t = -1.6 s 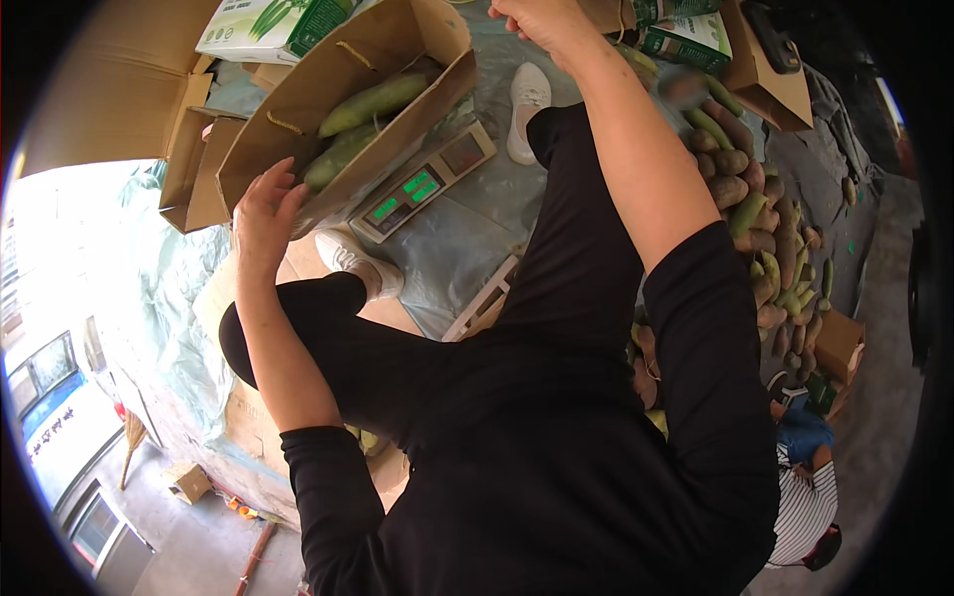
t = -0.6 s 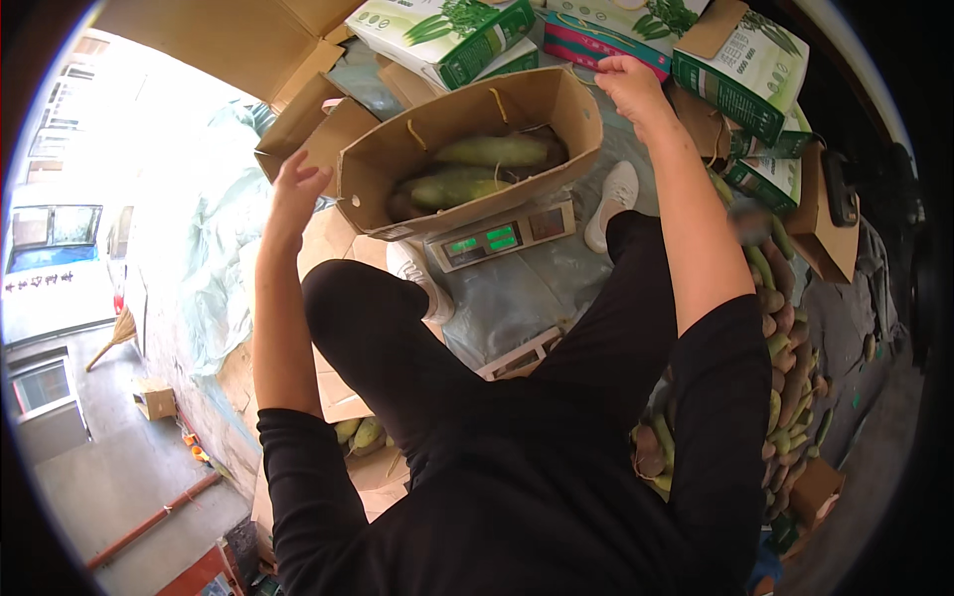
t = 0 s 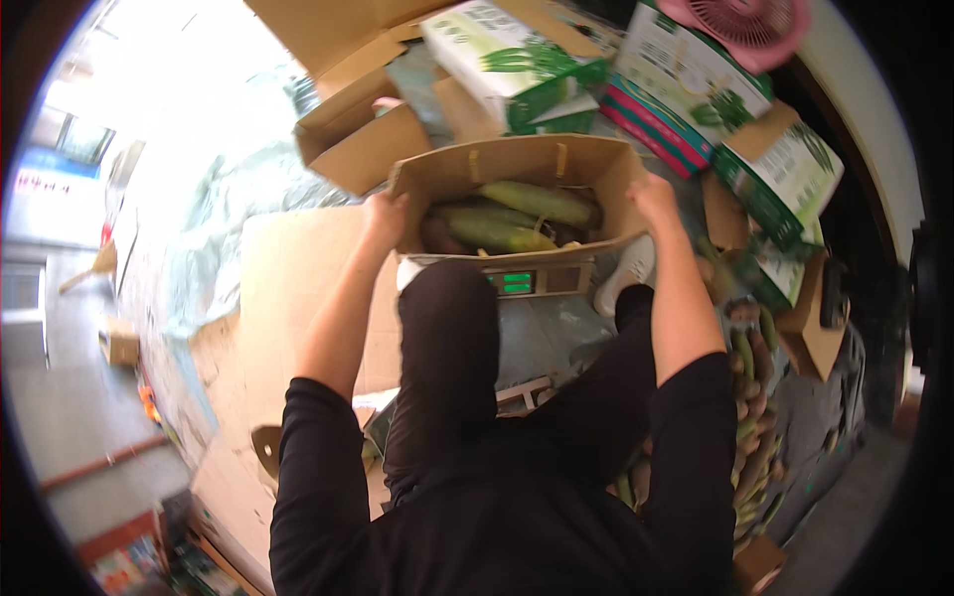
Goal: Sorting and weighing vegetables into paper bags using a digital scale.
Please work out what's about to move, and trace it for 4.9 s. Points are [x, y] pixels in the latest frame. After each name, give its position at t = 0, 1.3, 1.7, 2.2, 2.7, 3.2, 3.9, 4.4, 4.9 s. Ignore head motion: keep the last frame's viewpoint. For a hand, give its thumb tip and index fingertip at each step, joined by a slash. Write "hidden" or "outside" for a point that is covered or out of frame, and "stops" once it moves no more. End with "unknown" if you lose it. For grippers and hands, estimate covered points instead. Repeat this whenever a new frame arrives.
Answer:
open cardboard gift box with rope handles: [516, 198] [302, 401] [275, 415] [275, 415] [275, 415] [275, 415] [275, 415] [275, 415] [288, 411]
open cardboard gift box with rope handles: [336, 465] [336, 465] [336, 465] [345, 472] [340, 468] [308, 480] [354, 478] [352, 490] [320, 500]
left hand: [403, 198]/[397, 202] [250, 400]/[249, 405] [277, 382]/[266, 373] [425, 390]/[420, 385] [427, 453]/[421, 447] [306, 441]/[300, 438] [339, 514]/[345, 523] [328, 523]/[333, 532] [336, 434]/[335, 418]
right hand: [627, 185]/[631, 181] [370, 396]/[373, 381] [364, 380]/[367, 359] [380, 361]/[374, 341] [384, 365]/[377, 347] [381, 364]/[371, 345] [377, 384]/[343, 361] [379, 391]/[347, 368] [373, 377]/[347, 357]

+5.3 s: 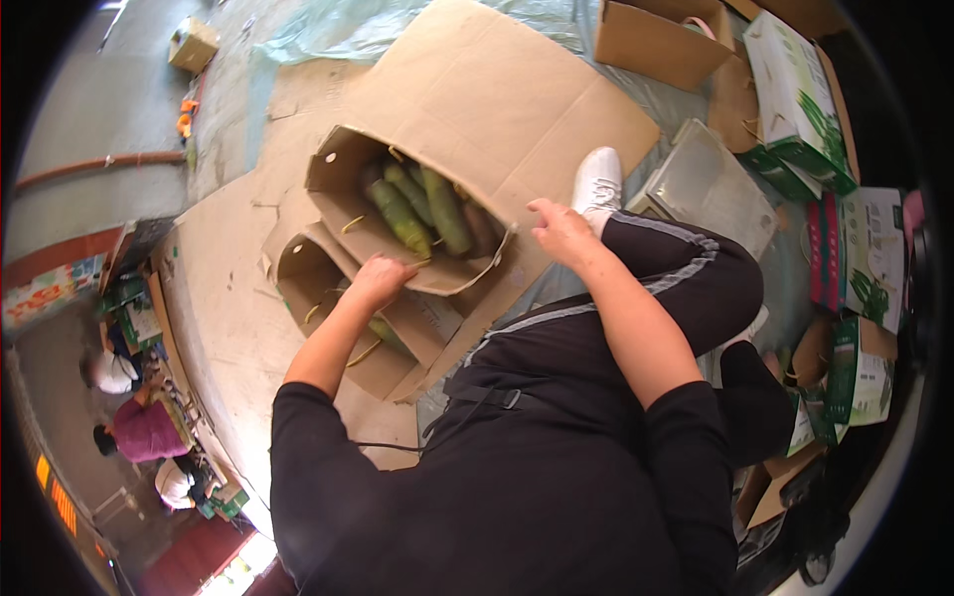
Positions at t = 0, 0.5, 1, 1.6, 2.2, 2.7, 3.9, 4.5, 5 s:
open cardboard gift box with rope handles: [413, 213] [384, 243] [324, 188] stops
green and white gift box with yellow handles: [862, 370] [862, 370] [862, 370] [862, 370] [862, 370] [865, 371] [866, 391] [852, 420] [847, 381]
left hand: [401, 280]/[408, 277] [395, 311]/[396, 306] [428, 264]/[447, 243] [686, 255]/[709, 243] [728, 247]/[743, 240] [726, 240]/[738, 232] [729, 246]/[739, 235] [726, 245]/[736, 235] [721, 243]/[731, 230]
right hand: [537, 232]/[532, 208] [524, 237]/[516, 228] [513, 188]/[501, 173] [808, 248]/[810, 234] [817, 374]/[818, 371] [839, 411]/[838, 418] [850, 400]/[861, 408] [842, 508]/[848, 502] [880, 469]/[884, 458]

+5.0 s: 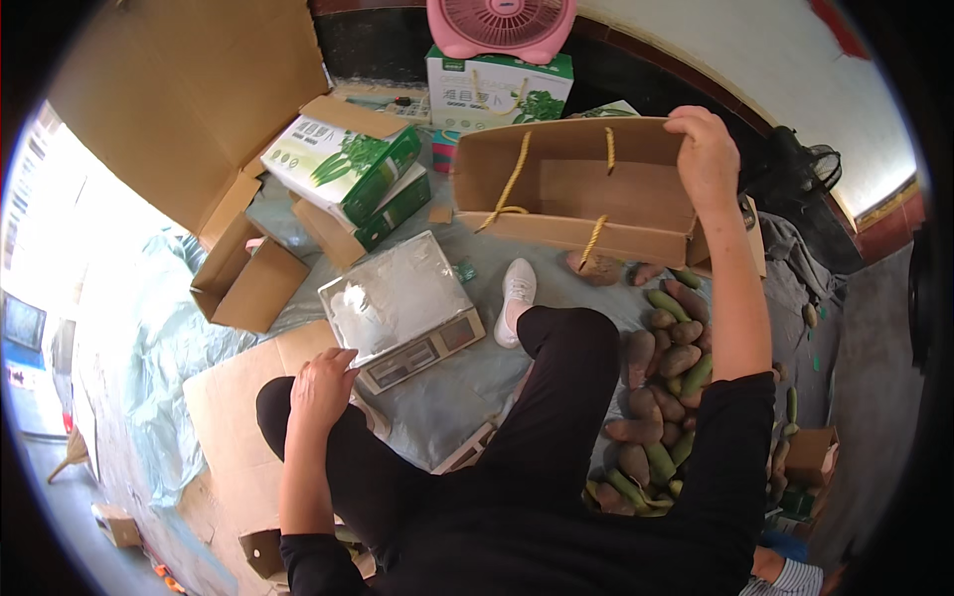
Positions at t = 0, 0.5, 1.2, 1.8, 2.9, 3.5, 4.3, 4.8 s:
green and white gift box with yellow handles: [581, 191] [381, 271] [374, 301] [378, 301] [388, 294] stops
long reddish-brown radish: hidden [532, 381] [532, 381] [532, 381] [532, 381] [532, 381] [537, 309] [541, 224]
left hand: [355, 372]/[354, 353] [311, 366]/[287, 334] [342, 376]/[333, 338] [339, 377]/[331, 346] [332, 369]/[334, 333] [351, 351]/[348, 336] [369, 342]/[366, 335] [367, 342]/[364, 335]
right hand: [689, 132]/[675, 125] [487, 186]/[467, 188] [387, 295]/[380, 285] [448, 268]/[436, 259] [558, 451]/[557, 448] [531, 399]/[547, 389] [541, 379]/[552, 376] [540, 258]/[552, 208]

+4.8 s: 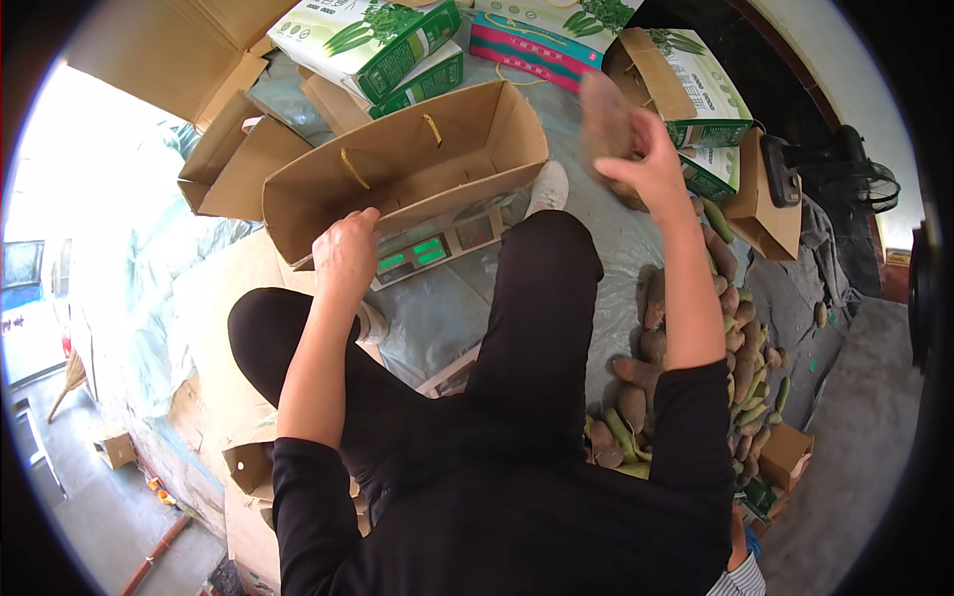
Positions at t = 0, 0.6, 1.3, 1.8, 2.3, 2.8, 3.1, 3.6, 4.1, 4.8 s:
long reddish-brown radish: [607, 127] [436, 177] [455, 165] stops
plump brown radish: hidden hidden hidden [525, 353] [526, 334] [564, 323] [634, 229] [482, 129] hidden hidden
right hand: [598, 166]/[618, 113] [464, 173]/[438, 148] [604, 153]/[602, 126] [554, 350]/[564, 343] [520, 344]/[541, 323] [552, 333]/[577, 311] [628, 240]/[662, 216] [477, 137]/[500, 86] [595, 209]/[600, 197] [539, 385]/[558, 370]

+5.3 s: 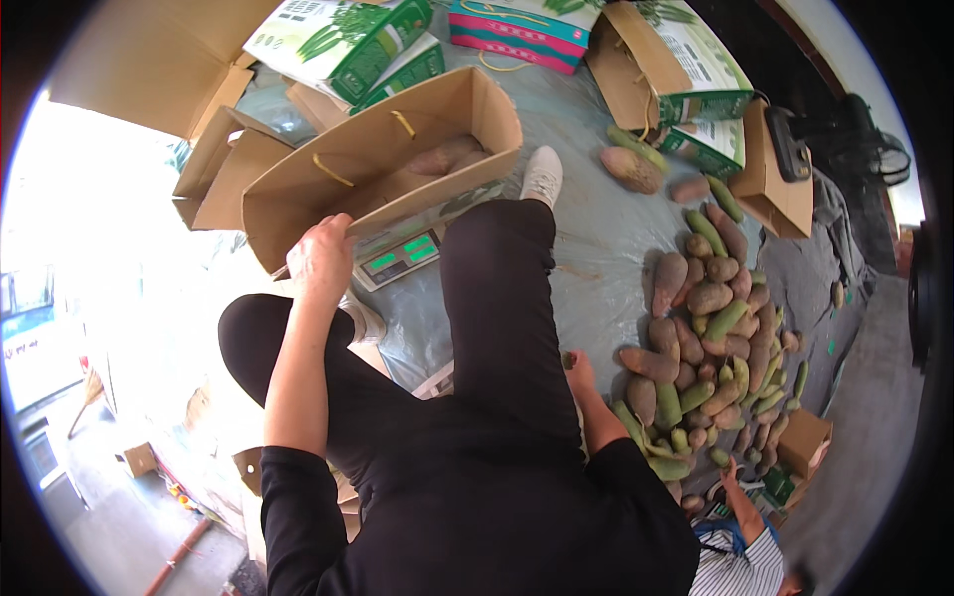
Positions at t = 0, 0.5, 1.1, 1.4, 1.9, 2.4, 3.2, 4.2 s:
green radish: [569, 362] [659, 199] [327, 176] hidden hidden hidden hidden hidden
long pale green radish: [584, 418] [584, 418] [584, 418] [584, 418] [584, 418] [559, 422] hidden [394, 136]
right hand: [554, 370]/[571, 354] [692, 228]/[735, 198] [353, 186]/[330, 158] [367, 169]/[358, 139] [600, 333]/[601, 326] [558, 403]/[558, 393] [585, 409]/[583, 401] [445, 125]/[459, 90]

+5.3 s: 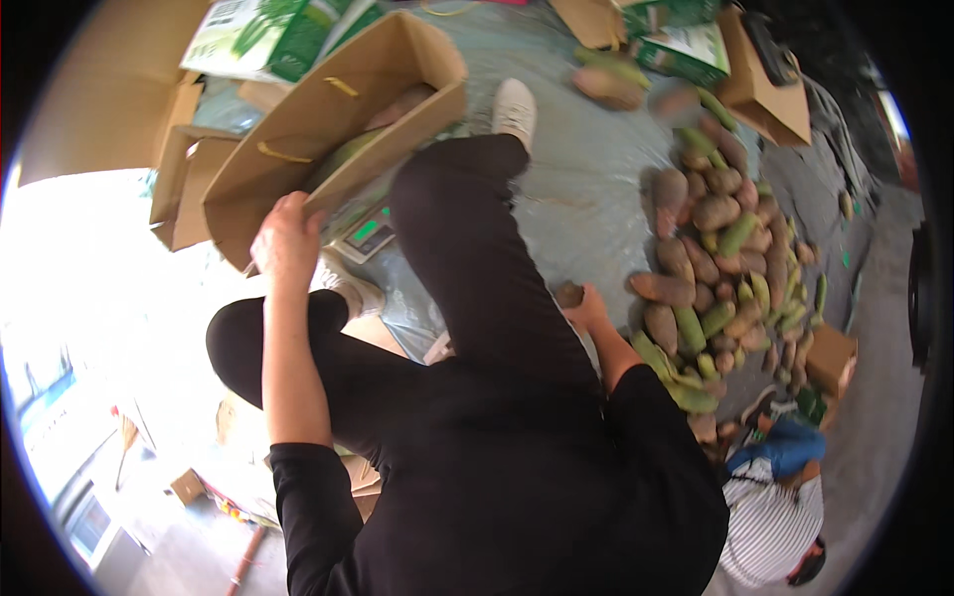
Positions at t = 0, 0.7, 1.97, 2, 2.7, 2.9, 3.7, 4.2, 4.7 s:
green and white gift box with yellow handles: [335, 137] [330, 143] [332, 144] [336, 141] [334, 137] [338, 134] [328, 142] [327, 146] [312, 152]
stubby brown radish: [569, 298] [610, 198] hidden hidden hidden hidden [364, 153] stops
tapered reddish-brown radish: [660, 289] [660, 289] hidden hidden [651, 285] [658, 290] [650, 290] [631, 247] [491, 27]
left hand: [317, 214]/[304, 199] [327, 214]/[318, 203] [327, 209]/[317, 195] [321, 212]/[311, 194] [310, 216]/[298, 198] [320, 212]/[313, 200] [319, 215]/[311, 204] [324, 222]/[317, 213] [326, 239]/[316, 200]
right hand: [559, 312]/[583, 283] [606, 208]/[636, 173] [590, 179]/[588, 168] [586, 208]/[584, 197] [641, 292]/[642, 284] [668, 293]/[676, 270] [655, 315]/[673, 284] [633, 266]/[638, 259] [506, 73]/[501, 4]

